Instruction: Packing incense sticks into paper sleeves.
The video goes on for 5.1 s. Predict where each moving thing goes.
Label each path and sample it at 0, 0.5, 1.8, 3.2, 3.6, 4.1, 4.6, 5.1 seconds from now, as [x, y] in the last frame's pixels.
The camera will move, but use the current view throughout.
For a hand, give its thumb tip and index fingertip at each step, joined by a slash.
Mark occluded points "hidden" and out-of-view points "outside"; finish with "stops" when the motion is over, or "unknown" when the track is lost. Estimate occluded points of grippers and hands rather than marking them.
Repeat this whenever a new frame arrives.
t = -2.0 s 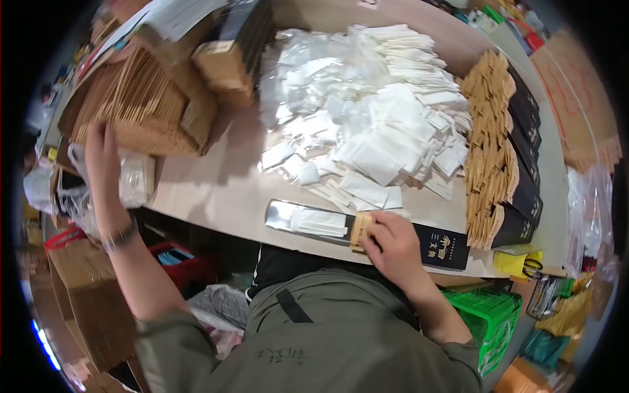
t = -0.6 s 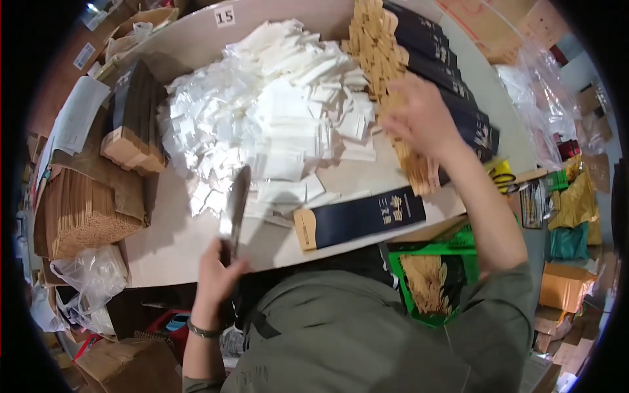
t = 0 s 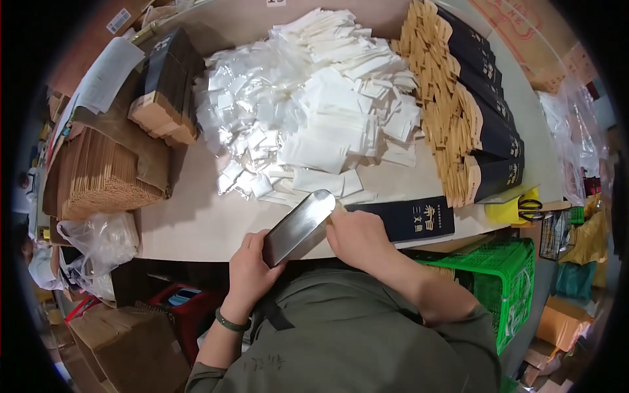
shiny metal scoop: [299, 228] [296, 243] [253, 244] [253, 244] [253, 244] [316, 226] [290, 226] [267, 247]
black paper sleeve: [397, 221] [395, 220] [381, 226] [378, 230] [381, 231] hidden hidden hidden
black paper sleeve: hidden hidden hidden [439, 215] [439, 215] [439, 215] [396, 220] [371, 229]
left hand: [283, 261]/[268, 232] [295, 249]/[291, 209] [110, 156]/[110, 150] [271, 239]/[266, 236] [312, 258]/[301, 222] [315, 274]/[304, 254] [276, 258]/[261, 230] [247, 200]/[232, 174]
right hand: [327, 230]/[340, 231] [331, 218]/[335, 218] [340, 186]/[347, 183] [320, 258]/[315, 237] [320, 252]/[312, 233] [394, 214]/[396, 187] [330, 225]/[343, 227] [380, 177]/[385, 174]

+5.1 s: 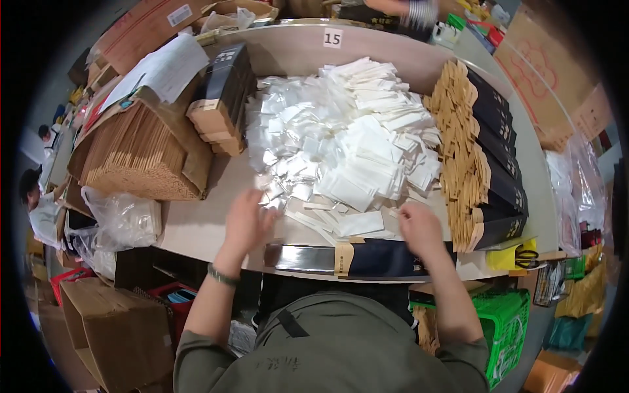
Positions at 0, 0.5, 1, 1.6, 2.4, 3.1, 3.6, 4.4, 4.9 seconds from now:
shiny metal scoop: [303, 258] [303, 258] [303, 258] [303, 258] [303, 258] [303, 258] [318, 222] [321, 258] [292, 254]
black paper sleeve: hidden hidden hidden hidden hidden [443, 256] [443, 256] [409, 256] [384, 257]
pair of wooden sticks: hidden hidden hidden hidden [265, 220] [313, 244] hidden hidden hidden
small clear packet: hidden [259, 186] [301, 257] [301, 257] hidden hidden hidden hidden hidden
white napkin with wrapped toothpick: [360, 223] [360, 223] [360, 223] [360, 222] [299, 258] hidden hidden hidden hidden
left hand: [276, 217]/[267, 191] [256, 195]/[254, 198] [287, 262]/[277, 238] [155, 133]/[153, 131] [232, 246]/[238, 248] [301, 253]/[300, 242] [289, 253]/[276, 239] [288, 282]/[283, 251] [257, 199]/[249, 190]
right hand: [398, 218]/[403, 216] [418, 214]/[421, 208] [424, 208]/[424, 205] [383, 219]/[386, 220] [309, 269]/[318, 262] [335, 277]/[335, 255] [414, 198]/[426, 198] [345, 254]/[353, 255] [408, 223]/[413, 218]

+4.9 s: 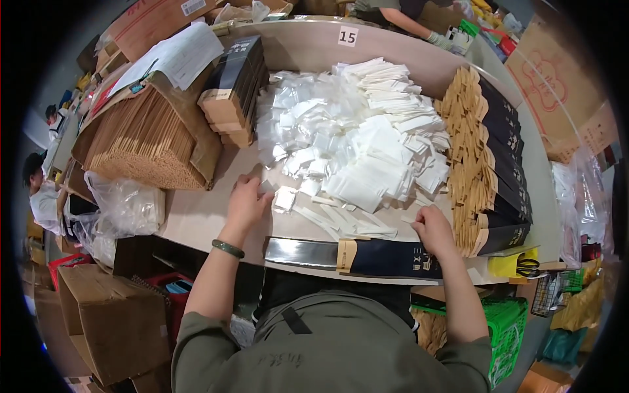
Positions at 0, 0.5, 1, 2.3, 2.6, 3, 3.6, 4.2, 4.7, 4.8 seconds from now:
shiny metal scoop: [303, 253] [303, 253] [303, 253] [303, 253] [303, 253] [328, 223] [348, 212] [318, 256] stops
black paper sleeve: hidden hidden hidden [447, 260] [447, 260] [447, 260] [414, 259] [410, 257] [394, 257] [394, 257]
small clear packet: [265, 184] [311, 249] [300, 247] hidden hidden hidden hidden hidden hidden hidden
small clear packet: [285, 199] [285, 199] [285, 199] [285, 199] [285, 199] [285, 199] [285, 199] [285, 199] [282, 244] [299, 253]
left hand: [267, 192]/[259, 183] [302, 255]/[300, 245] [154, 136]/[149, 131] [300, 251]/[299, 246] [328, 260]/[327, 240] [300, 258]/[291, 241] [330, 254]/[319, 241] [301, 244]/[297, 216] [276, 236]/[276, 233] [288, 252]/[289, 245]
right hand: [416, 226]/[420, 221] [373, 207]/[374, 200] [363, 200]/[366, 199] [338, 276]/[343, 256] [337, 273]/[338, 251] [427, 214]/[439, 213] [355, 255]/[369, 255] [352, 245]/[358, 243] [372, 221]/[375, 218] [366, 208]/[368, 207]

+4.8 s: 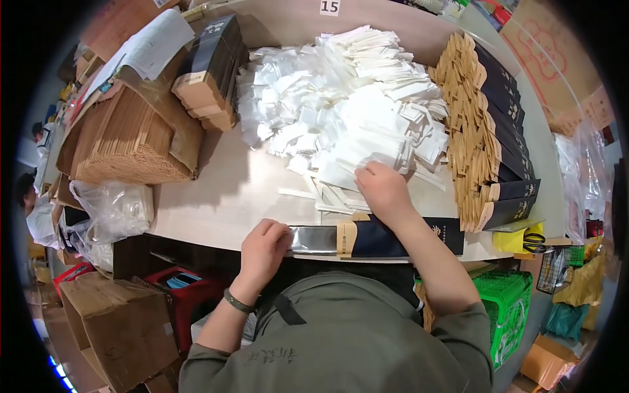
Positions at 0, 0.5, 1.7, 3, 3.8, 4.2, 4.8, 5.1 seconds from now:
shiny metal scoop: [311, 239] [311, 239] [311, 239] [353, 237] [289, 245] stops
black paper sleeve: hidden hidden hidden [426, 237] [392, 239] stops
small clear packet: hidden hidden hidden hidden hidden [286, 157] [312, 238] hidden
white napkin with wrapped toothpick: [346, 171] [294, 231] [307, 240] hidden hidden hidden hidden hidden
white napkin with wrapped toothpick: hidden hidden hidden hidden hidden hidden [351, 171] [299, 238]
left hand: [281, 237]/[281, 229] [134, 128]/[131, 127] [243, 235]/[246, 231] [325, 276]/[325, 251] [296, 181]/[302, 161] [285, 172]/[286, 166] [203, 157]/[182, 148] [138, 124]/[138, 118]
right hand: [360, 185]/[362, 183] [319, 230]/[321, 227] [341, 262]/[342, 243] [353, 250]/[365, 235] [315, 200]/[325, 199] [344, 176]/[347, 174] [359, 178]/[366, 176] [311, 237]/[318, 234]

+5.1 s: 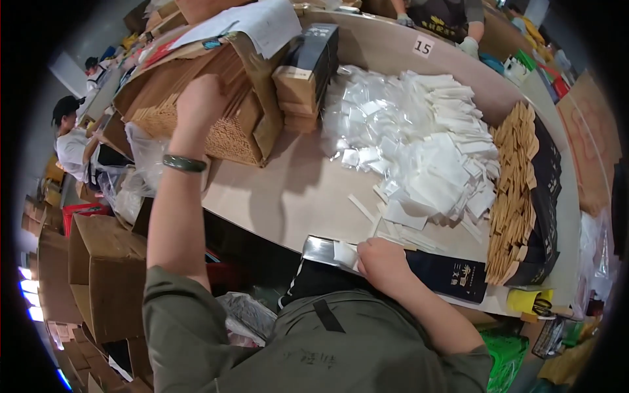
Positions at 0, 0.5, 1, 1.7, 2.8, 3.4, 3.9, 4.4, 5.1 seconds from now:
shiny metal scoop: [328, 253] [328, 253] [328, 253] [341, 251] [348, 258] [332, 244] stops
black paper sleeve: [434, 273] [444, 276] [442, 277] [491, 276] hidden hidden hidden hidden hidden
black paper sleeve: hidden hidden hidden [479, 294] [452, 277] [440, 277] [440, 277] [440, 277] [434, 277]
pair of wooden sticks: hidden [201, 89] [340, 257] hidden hidden hidden hidden hidden hidden
pair of wooden sticks: hidden hidden hidden hidden hidden hidden hidden [205, 75] [353, 253]
small clear packet: hidden hidden hidden hidden hidden [353, 194] [331, 240] hidden hidden
white napkin with wrapped toothpick: hidden hidden hidden hidden hidden [404, 218] [343, 257] [354, 249] hidden
left hand: [221, 95]/[221, 90] [191, 133]/[193, 135] [310, 251]/[310, 248] [332, 251]/[336, 236] [351, 270]/[362, 238] [348, 197]/[345, 195] [233, 100]/[224, 95] [192, 110]/[193, 103] [330, 248]/[333, 244]
right hand: [360, 256]/[366, 256] [376, 269]/[381, 256] [384, 286]/[392, 274] [403, 268]/[400, 254] [384, 262]/[388, 264] [422, 239]/[424, 235] [365, 254]/[366, 254] [362, 256]/[370, 252] [376, 280]/[384, 267]

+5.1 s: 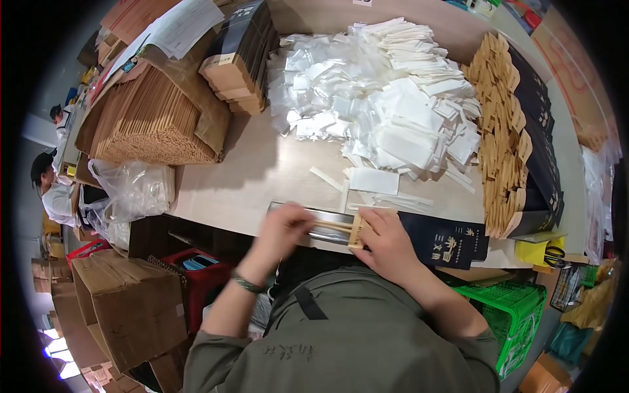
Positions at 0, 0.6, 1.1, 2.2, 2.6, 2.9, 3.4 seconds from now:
shiny metal scoop: [320, 221] [317, 236] [416, 274] [322, 228] stops
black paper sleeve: [421, 239] [446, 240] hidden hidden hidden hidden hidden
black paper sleeve: [478, 240] [458, 238] [443, 236] [415, 239] stops
small clear packet: hidden hidden hidden hidden hidden [299, 143] [317, 207]
white napkin with wrapped toothpick: [374, 181] [374, 181] [374, 181] [374, 181] [374, 181] [367, 178] [389, 180]
left hand: [305, 226]/[306, 221] [310, 234]/[313, 205] [371, 285]/[388, 257] [314, 192]/[312, 158] [305, 159]/[302, 147] [299, 150]/[294, 138] [295, 223]/[298, 215]
right hand: [360, 250]/[365, 235] [362, 252]/[360, 239] [386, 251]/[385, 224] [390, 211]/[395, 205] [408, 204]/[412, 198] [385, 186]/[388, 188] [396, 192]/[399, 193]

